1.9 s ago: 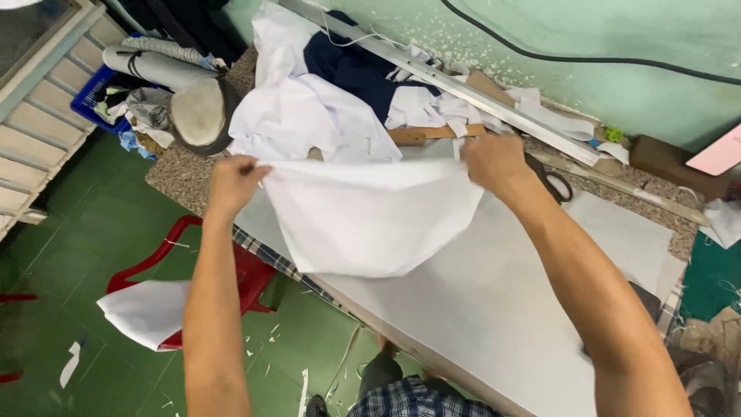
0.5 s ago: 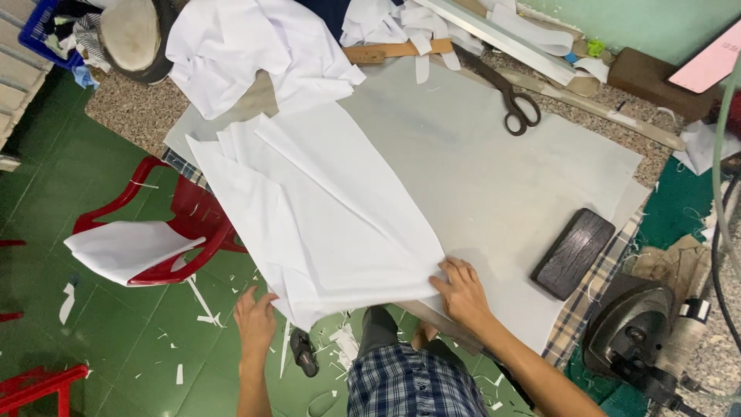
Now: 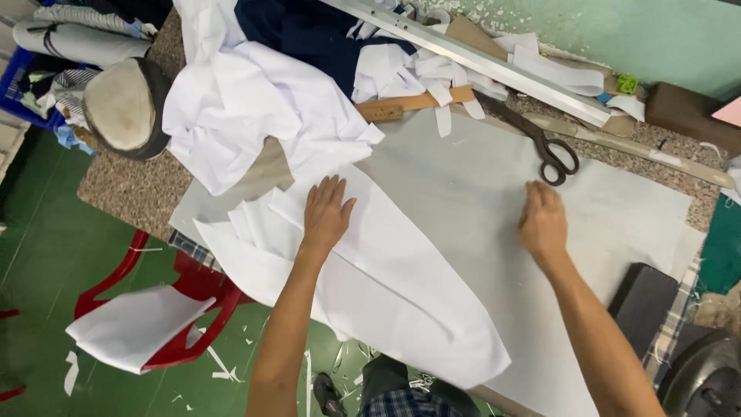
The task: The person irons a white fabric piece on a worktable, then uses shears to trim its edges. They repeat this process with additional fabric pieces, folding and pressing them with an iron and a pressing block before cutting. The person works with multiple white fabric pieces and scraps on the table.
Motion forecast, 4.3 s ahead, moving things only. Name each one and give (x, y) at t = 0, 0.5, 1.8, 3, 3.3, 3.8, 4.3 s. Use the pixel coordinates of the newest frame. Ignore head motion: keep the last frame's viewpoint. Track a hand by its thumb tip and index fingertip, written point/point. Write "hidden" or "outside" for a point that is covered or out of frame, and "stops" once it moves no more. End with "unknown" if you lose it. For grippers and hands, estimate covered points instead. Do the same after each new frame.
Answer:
white fabric piece: (353, 272) (356, 261) (372, 287) (397, 310) stops
large dark metal shears: (536, 134) (533, 139) (579, 387) outside outside stops
left hand: (355, 202)/(346, 183) (344, 130)/(325, 114) (507, 375)/(470, 345) (509, 376)/(509, 374) stops
right hand: (531, 208)/(529, 188) (550, 182)/(550, 158) outside/(569, 407) outside outside outside outside

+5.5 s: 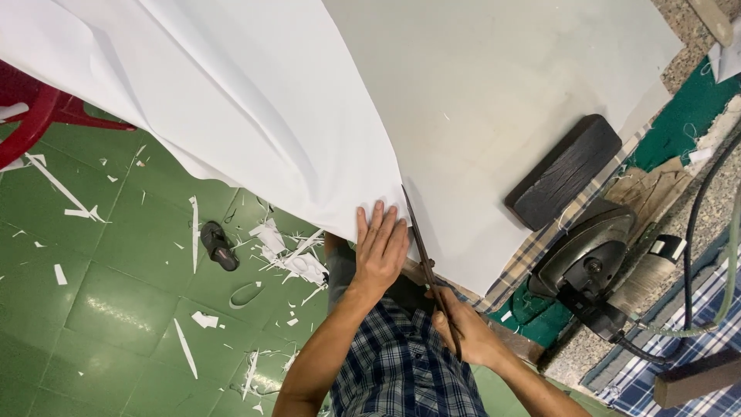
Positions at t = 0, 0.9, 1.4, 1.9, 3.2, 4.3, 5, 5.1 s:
large dark metal shears: (426, 264) (423, 264) (426, 269) (429, 271) (420, 265) (416, 231) (420, 221) (419, 217)
right hand: (433, 314)/(421, 298) (425, 313)/(421, 304) (432, 317)/(419, 303) (432, 320)/(425, 311) (420, 313)/(412, 306) (418, 278)/(412, 268) (426, 260)/(420, 267) (425, 256)/(420, 264)

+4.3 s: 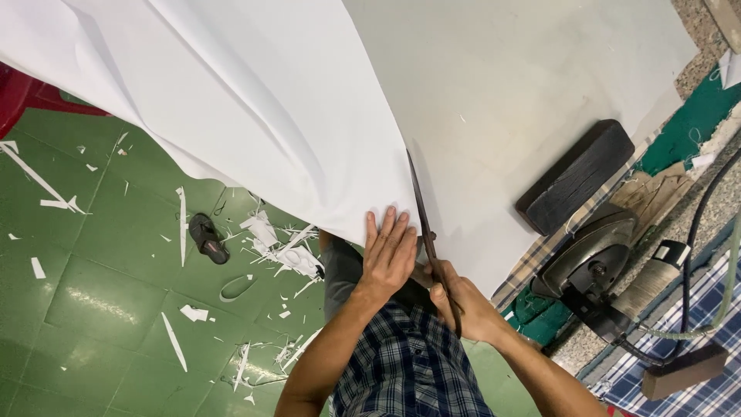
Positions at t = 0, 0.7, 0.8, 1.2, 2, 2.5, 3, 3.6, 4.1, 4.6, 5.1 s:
white fabric piece: (243, 95) (243, 95) (243, 95) (243, 95) (247, 103) (248, 109) (248, 109) (240, 95) (188, 35) (186, 40) (191, 50)
large dark metal shears: (427, 237) (431, 227) (430, 223) (425, 211) (476, 309) (453, 301) (441, 295) (476, 285) (462, 255) (426, 223) (420, 218)
left hand: (416, 234)/(416, 230) (414, 234)/(416, 229) (414, 234)/(417, 229) (414, 233)/(416, 228) (420, 252)/(398, 229) (415, 249)/(399, 228) (413, 249)/(398, 228) (418, 240)/(404, 223) (406, 186)/(395, 191) (402, 184)/(397, 186) (400, 184)/(395, 187)
right hand: (432, 289)/(421, 274) (439, 269)/(429, 274) (438, 265)/(429, 271) (431, 255)/(425, 259) (500, 362)/(475, 331) (470, 349)/(449, 338) (449, 345)/(438, 334) (486, 336)/(461, 312) (480, 307)/(457, 295) (438, 272)/(424, 267) (420, 266)/(418, 262)

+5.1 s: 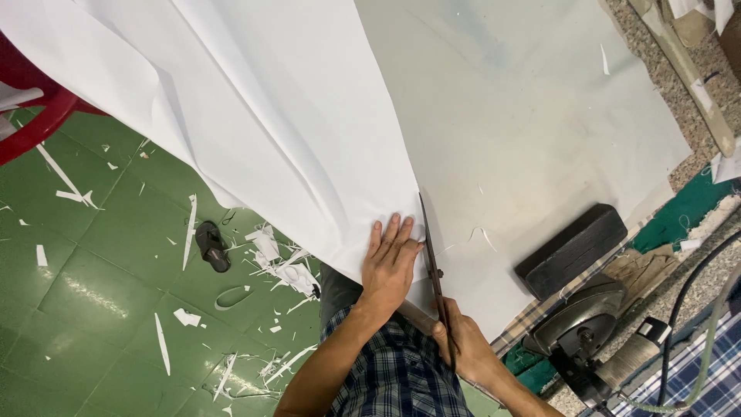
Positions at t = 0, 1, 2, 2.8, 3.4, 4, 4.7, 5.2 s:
white fabric piece: (255, 110) (255, 110) (255, 110) (255, 110) (255, 110) (260, 113) (238, 87) (239, 94)
large dark metal shears: (435, 275) (435, 255) (444, 274) (438, 269) (437, 255) (464, 277) (433, 316) (413, 285)
left hand: (422, 243)/(417, 245) (420, 245)/(416, 244) (422, 245)/(417, 245) (423, 246)/(418, 244) (423, 246)/(418, 244) (421, 293)/(392, 256) (403, 255)/(393, 259) (402, 255)/(393, 257)
right hand: (433, 322)/(429, 313) (437, 304)/(429, 294) (453, 324)/(435, 304) (440, 319)/(432, 310) (438, 306)/(430, 294) (468, 329)/(453, 314) (443, 362)/(425, 336) (411, 332)/(399, 318)

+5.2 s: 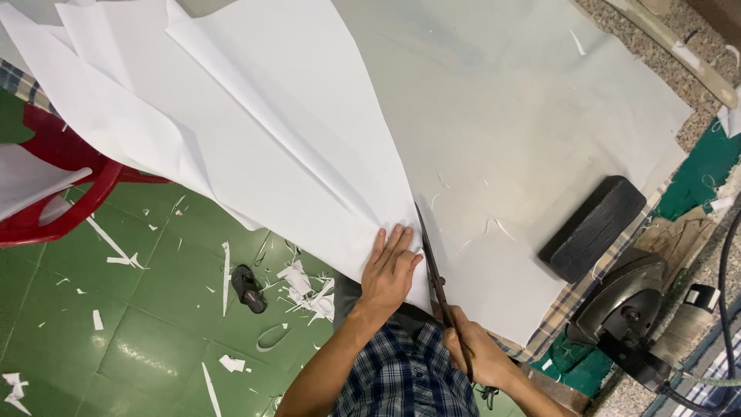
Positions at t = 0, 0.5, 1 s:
large dark metal shears: (438, 283) (436, 273) (432, 257)
right hand: (442, 327)/(431, 318) (438, 317)/(431, 317) (436, 303)/(432, 304)

